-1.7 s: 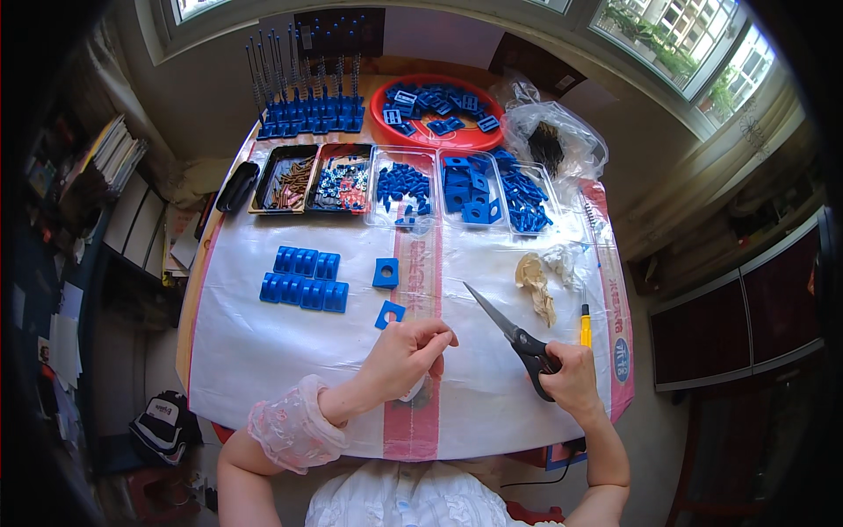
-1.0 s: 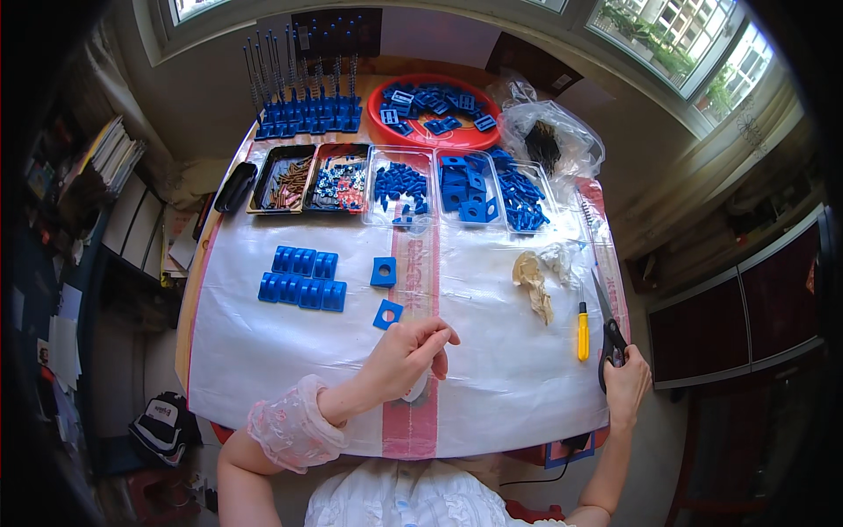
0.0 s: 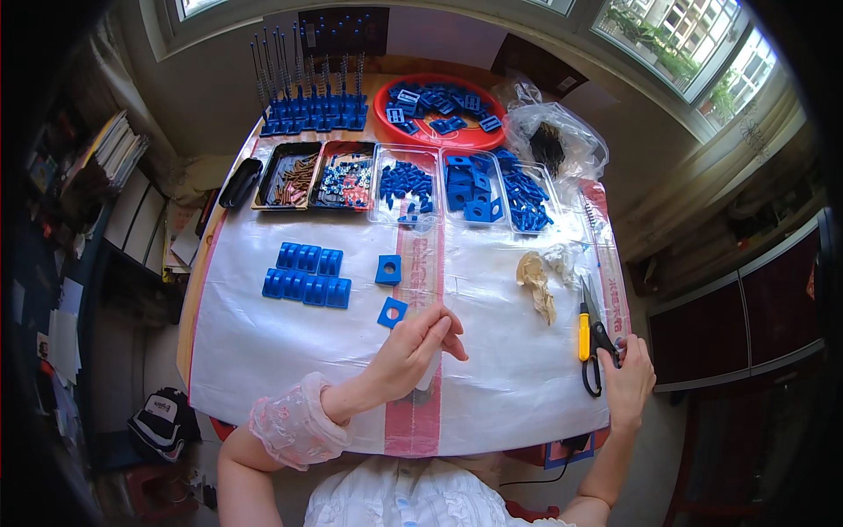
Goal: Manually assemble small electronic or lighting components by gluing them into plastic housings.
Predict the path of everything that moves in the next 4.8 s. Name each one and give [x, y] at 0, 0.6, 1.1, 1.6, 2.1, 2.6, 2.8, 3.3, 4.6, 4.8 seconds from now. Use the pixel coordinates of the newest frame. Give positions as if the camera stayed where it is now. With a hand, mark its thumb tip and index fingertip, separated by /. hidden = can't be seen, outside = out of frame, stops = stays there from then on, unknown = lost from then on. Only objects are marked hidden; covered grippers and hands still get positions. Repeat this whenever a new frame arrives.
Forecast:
small white glue bottle: [427, 375] [449, 342] [467, 315] [548, 283] [545, 286] [539, 288] [534, 290] [527, 297] stops
blue square plate with round hole: [393, 312] [393, 312] [393, 311] [393, 311] [403, 314] [454, 311] [435, 303] [423, 305] [442, 308] [442, 309]
left hand: [446, 320]/[458, 334] [428, 315]/[444, 320] [448, 307]/[456, 291] [394, 322]/[372, 314] [394, 325]/[384, 308] [440, 317]/[449, 317] [434, 309]/[437, 307] [429, 313]/[432, 306] [432, 304]/[451, 309] [433, 305]/[452, 308]
right hand: [601, 353]/[616, 348] [466, 327]/[439, 338] [493, 305]/[468, 318] [561, 276]/[539, 270] [559, 279]/[539, 279] [553, 281]/[536, 281] [550, 286]/[539, 287] [540, 292]/[531, 293] [547, 289]/[538, 301] [545, 290]/[539, 300]

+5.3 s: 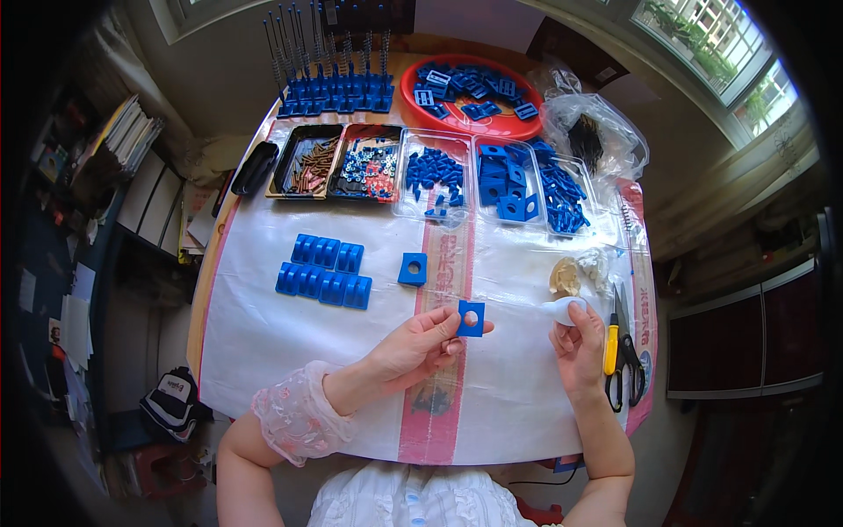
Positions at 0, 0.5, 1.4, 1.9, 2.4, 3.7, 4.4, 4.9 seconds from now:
blue square plate with round hole: [470, 319] [470, 319] [471, 321] [472, 322] [471, 322] [473, 325] [459, 309] [457, 308]
left hand: [461, 311]/[478, 316] [461, 314]/[479, 317] [461, 315]/[480, 318] [463, 316]/[480, 321] [462, 316]/[479, 321] [462, 316]/[478, 324] [444, 298]/[467, 307] [442, 295]/[465, 308]

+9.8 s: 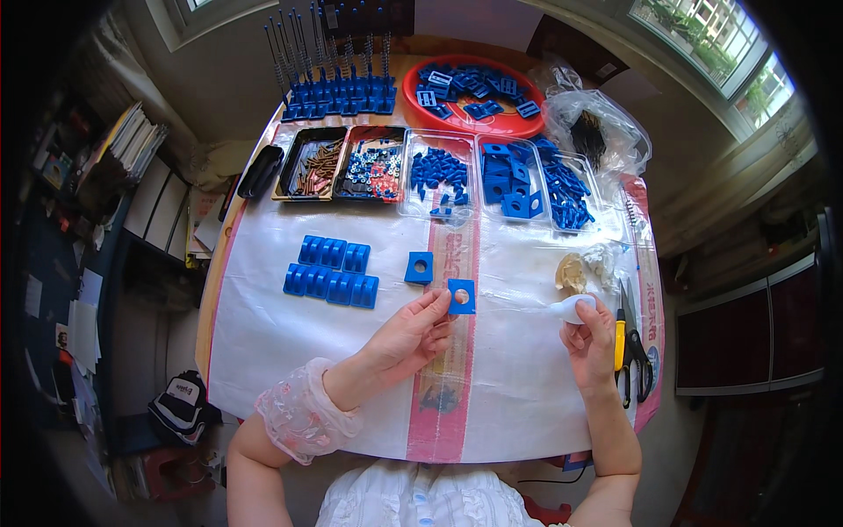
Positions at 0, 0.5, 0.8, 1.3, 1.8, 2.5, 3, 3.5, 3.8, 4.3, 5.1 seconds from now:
small white glue bottle: [573, 308] [574, 309] [573, 309] [568, 313] [563, 313] [561, 312] [561, 313] [563, 312] [563, 312] [599, 294] [598, 272]
right hand: [580, 303]/[577, 305] [580, 303]/[576, 304] [581, 304]/[576, 301] [576, 308]/[571, 309] [570, 308]/[566, 312] [569, 307]/[567, 311] [569, 309]/[567, 311] [569, 308]/[567, 312] [570, 308]/[568, 310] [617, 290]/[601, 283] [596, 274]/[594, 254]

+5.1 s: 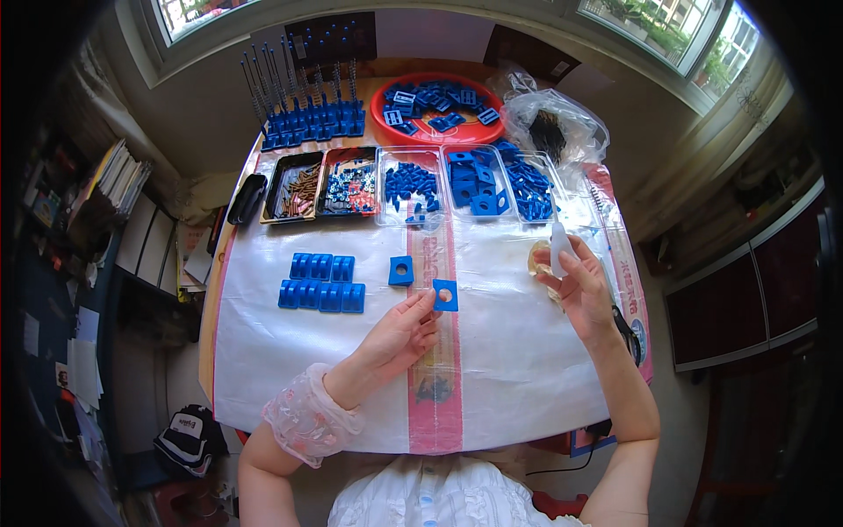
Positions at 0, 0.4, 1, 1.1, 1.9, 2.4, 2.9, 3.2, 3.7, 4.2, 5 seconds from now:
small white glue bottle: [560, 250] [531, 242] [511, 246] [510, 246] [510, 248] [501, 248] stops
right hand: [561, 254]/[558, 238] [527, 244]/[526, 230] [503, 253]/[517, 242] [505, 255]/[519, 242] [507, 260]/[515, 233] [505, 260]/[508, 241] [501, 263]/[505, 239] [513, 265]/[512, 236] [557, 277]/[554, 246] [550, 283]/[551, 255] [553, 291]/[556, 261]

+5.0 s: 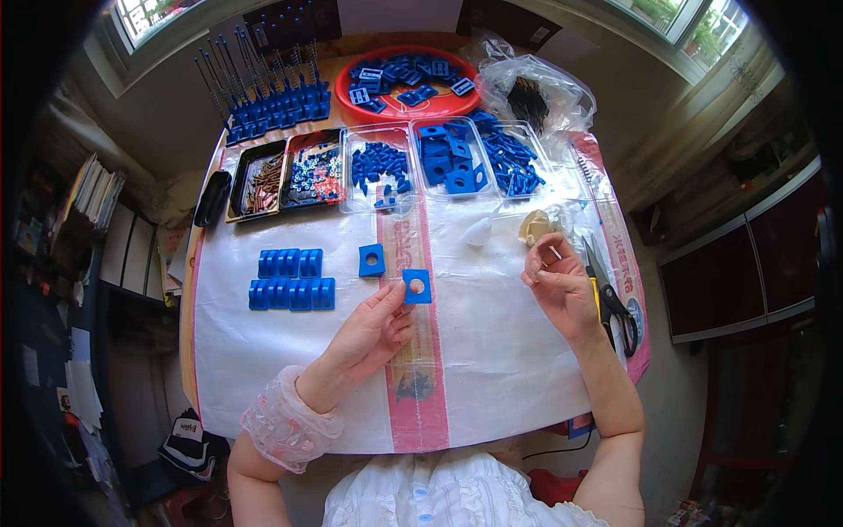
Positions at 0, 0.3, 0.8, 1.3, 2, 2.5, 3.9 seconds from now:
right hand: [541, 275]/[543, 241] [543, 276]/[543, 245] [549, 276]/[546, 252] [544, 275]/[543, 256] [550, 283]/[553, 268] [539, 289]/[540, 274] [536, 286]/[539, 276]

